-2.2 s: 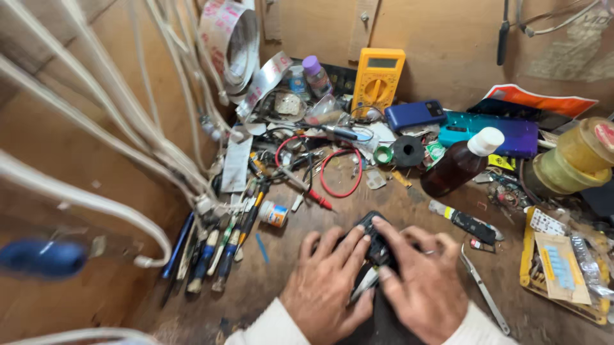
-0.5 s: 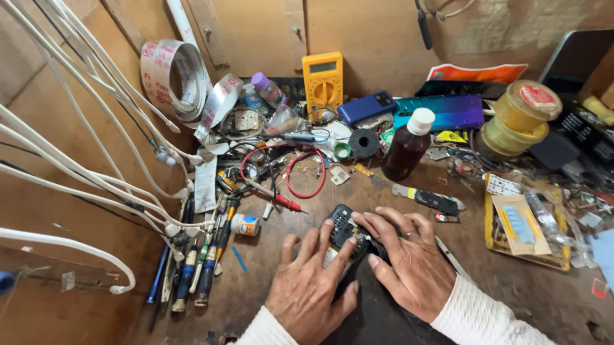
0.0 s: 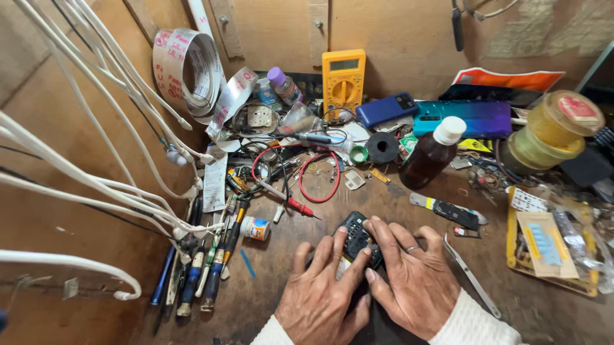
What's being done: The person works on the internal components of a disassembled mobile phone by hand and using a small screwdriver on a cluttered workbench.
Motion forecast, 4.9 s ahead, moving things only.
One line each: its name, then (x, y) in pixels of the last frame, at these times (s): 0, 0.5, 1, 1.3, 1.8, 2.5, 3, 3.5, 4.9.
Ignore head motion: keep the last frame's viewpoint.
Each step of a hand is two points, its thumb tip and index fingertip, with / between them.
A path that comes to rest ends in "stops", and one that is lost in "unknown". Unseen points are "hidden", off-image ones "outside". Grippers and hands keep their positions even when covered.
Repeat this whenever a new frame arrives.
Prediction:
opened black smartphone: (347, 249) (352, 261) (341, 262) (340, 266) (338, 264) (337, 262) (337, 261) (335, 264) (328, 262)
left hand: (365, 302)/(363, 247) (378, 316)/(368, 258) (376, 310)/(373, 255) (376, 308)/(372, 254) (377, 308)/(371, 252) (372, 300)/(370, 250) (372, 301)/(371, 251) (373, 305)/(369, 252) (366, 303)/(360, 251)
right hand: (370, 276)/(375, 222) (383, 288)/(380, 233) (404, 270)/(395, 231) (509, 249)/(514, 244) (483, 244)/(495, 246) (494, 248)/(500, 244) (492, 251)/(496, 250) (399, 223)/(402, 222) (357, 207)/(358, 204)

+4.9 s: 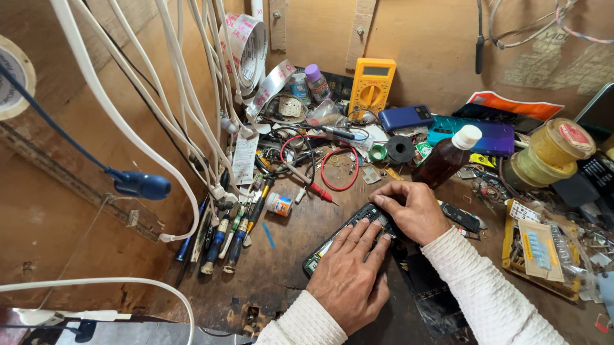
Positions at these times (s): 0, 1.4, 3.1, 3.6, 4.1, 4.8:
opened black smartphone: (351, 241) (364, 232) (356, 237) (359, 237) (367, 228) (363, 238)
right hand: (377, 199)/(376, 197) (280, 235)/(272, 229) unknown

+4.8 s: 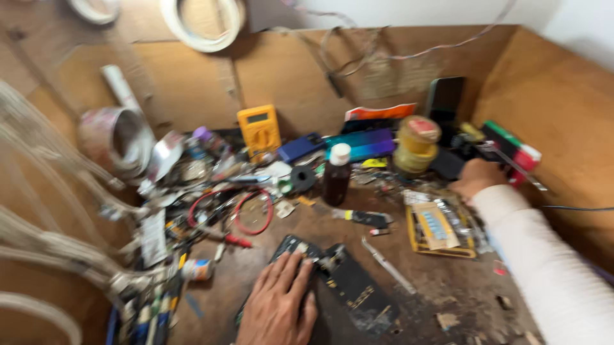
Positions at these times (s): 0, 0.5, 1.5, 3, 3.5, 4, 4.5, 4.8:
small yellow screwdriver with black cap: hidden (471, 199) (289, 216) (290, 217) (294, 216) (302, 209) (307, 207) (299, 207)
left hand: (309, 297)/(304, 260) (306, 297)/(301, 261) (303, 301)/(296, 260) (289, 272)/(291, 265) (296, 267)/(266, 221) (297, 265)/(274, 229) (305, 267)/(295, 245) (308, 270)/(294, 245)
right hand: (452, 188)/(468, 189) (454, 177)/(476, 178) (289, 219)/(288, 186) (289, 223)/(290, 191) (292, 222)/(297, 190) (301, 210)/(308, 180) (304, 210)/(311, 180) (296, 213)/(300, 182)

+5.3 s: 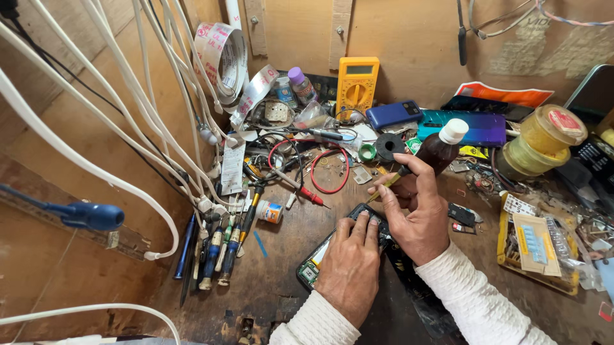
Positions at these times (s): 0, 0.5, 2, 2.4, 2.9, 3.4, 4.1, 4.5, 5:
small yellow screwdriver with black cap: (387, 186) (385, 184) (380, 183) (380, 183) (378, 180) (382, 182) (416, 197) (415, 207) (407, 201)
left hand: (369, 253)/(367, 218) (369, 252)/(367, 218) (373, 253)/(370, 220) (375, 252)/(369, 219) (374, 252)/(369, 219) (373, 252)/(368, 220) (379, 257)/(371, 230) stops
right hand: (381, 189)/(397, 155) (378, 188)/(394, 158) (367, 185)/(380, 166) (369, 188)/(379, 169) (369, 185)/(380, 170) (365, 185)/(379, 171) (400, 194)/(413, 179) (400, 206)/(413, 192) (393, 197)/(407, 193)

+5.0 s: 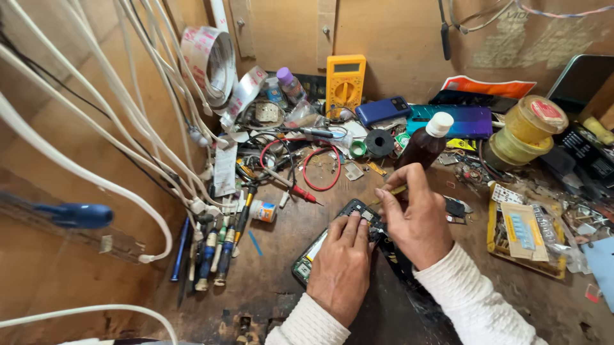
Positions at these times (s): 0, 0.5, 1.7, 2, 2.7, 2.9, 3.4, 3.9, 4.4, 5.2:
small yellow screwdriver with black cap: (393, 193) (394, 197) (416, 215) (430, 215) (430, 220) (425, 221) (428, 234) (425, 244) (419, 242) (425, 240)
left hand: (371, 247)/(360, 220) (372, 252)/(368, 225) (372, 253)/(374, 225) (373, 255)/(374, 226) (372, 250)/(374, 222) (369, 251)/(373, 221) (367, 267)/(368, 234) (359, 274)/(361, 244) (358, 273)/(361, 242) (353, 278)/(365, 240)
right hand: (380, 189)/(393, 184) (383, 192)/(398, 191) (407, 209)/(424, 210) (420, 212)/(436, 209) (419, 215)/(436, 214) (417, 217)/(434, 216) (419, 224)/(435, 226) (419, 237)/(436, 238) (411, 238)/(429, 241) (415, 235)/(435, 237)

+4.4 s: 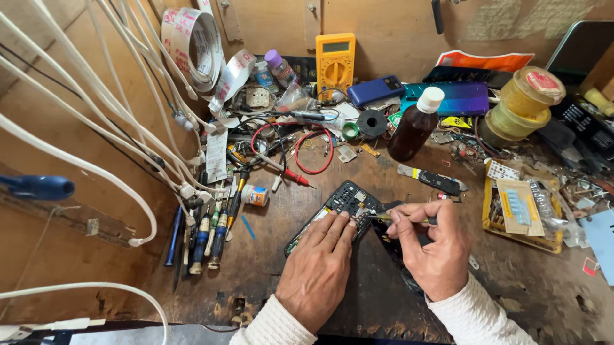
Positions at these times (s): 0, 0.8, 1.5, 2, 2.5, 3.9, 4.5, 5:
small yellow screwdriver with black cap: (407, 218) (412, 215) (391, 206) (390, 212) (387, 209) (384, 200) (395, 194) (398, 187)
right hand: (399, 215)/(416, 217) (403, 211)/(423, 212) (385, 203)/(403, 204) (382, 204)/(401, 207) (383, 203)/(399, 206) (374, 195)/(392, 195) (379, 198)/(409, 176) (387, 187)/(407, 170)

